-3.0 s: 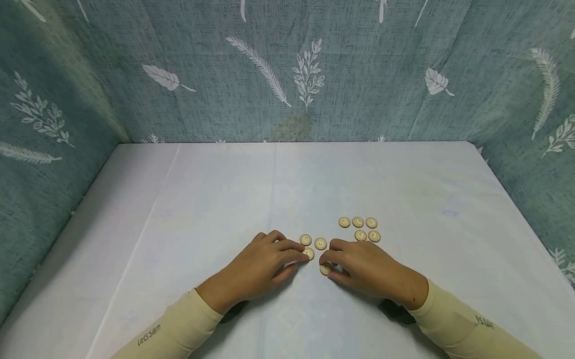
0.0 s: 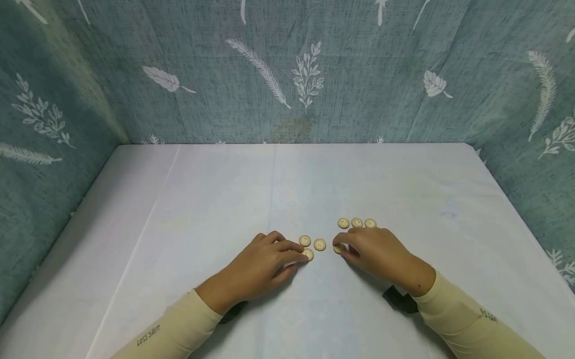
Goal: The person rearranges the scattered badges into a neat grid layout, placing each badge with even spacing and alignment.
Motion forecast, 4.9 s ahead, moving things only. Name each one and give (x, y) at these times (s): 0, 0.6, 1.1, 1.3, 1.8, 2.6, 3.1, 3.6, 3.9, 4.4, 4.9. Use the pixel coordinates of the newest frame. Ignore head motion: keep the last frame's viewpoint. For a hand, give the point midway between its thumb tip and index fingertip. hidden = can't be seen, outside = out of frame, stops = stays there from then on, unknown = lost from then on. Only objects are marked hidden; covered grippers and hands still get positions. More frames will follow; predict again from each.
round cream badge: (339, 248) (340, 245) (342, 242) (343, 242) (344, 239) (345, 237) (345, 237) (345, 237) (345, 237) hidden hidden
right hand: (331, 250) (332, 247) (334, 245) (334, 244) (336, 241) (338, 240) (338, 239) (338, 239) (333, 239) (325, 244) (319, 254)

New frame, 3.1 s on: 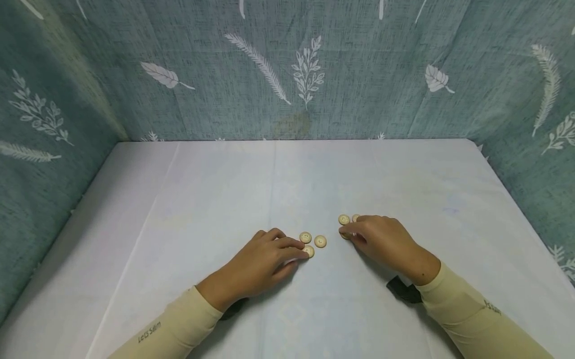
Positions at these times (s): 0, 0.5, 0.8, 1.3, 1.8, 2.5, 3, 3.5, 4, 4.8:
round cream badge: (321, 241) (321, 241) (321, 241) (321, 241) (321, 241) (320, 242) (322, 245) (327, 248) (326, 249) (331, 252)
right hand: (338, 237) (339, 236) (333, 236) (326, 242) (319, 252) (317, 251) (318, 254) (320, 254) stops

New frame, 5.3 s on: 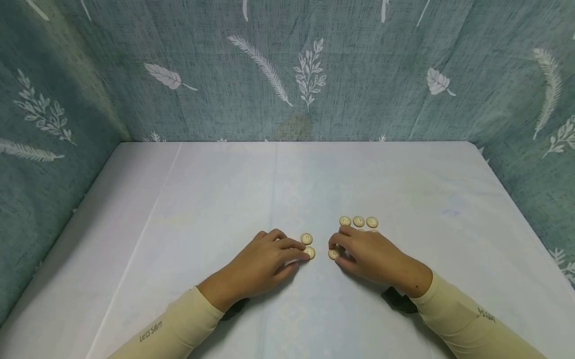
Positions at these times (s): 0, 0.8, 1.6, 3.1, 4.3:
round cream badge: (333, 253) (339, 256) (349, 250) (365, 251) (377, 248)
right hand: (327, 253) (332, 256) (342, 250) (356, 251) (368, 250)

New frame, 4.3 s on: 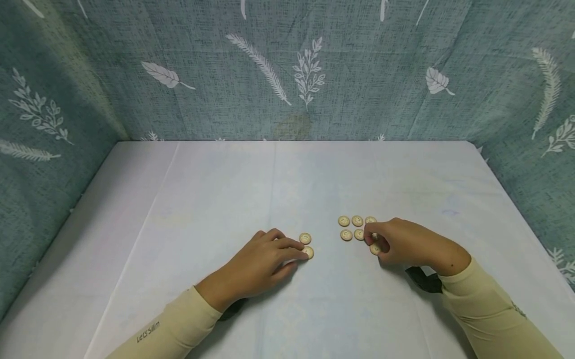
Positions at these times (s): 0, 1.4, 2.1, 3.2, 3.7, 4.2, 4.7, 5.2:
right hand: (367, 249) (348, 234) (328, 242) (305, 238) (301, 246) (299, 245) (300, 246) (306, 245)

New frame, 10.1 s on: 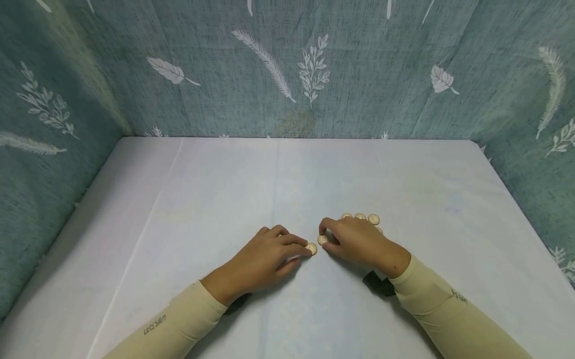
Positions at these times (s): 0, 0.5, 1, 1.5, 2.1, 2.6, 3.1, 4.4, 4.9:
round cream badge: (323, 239) (324, 240) (325, 241) (329, 242) (339, 238) (351, 236) (359, 241) (364, 245) (364, 245)
right hand: (315, 239) (317, 239) (319, 241) (323, 241) (333, 237) (344, 239) (352, 242) (357, 247) (358, 246)

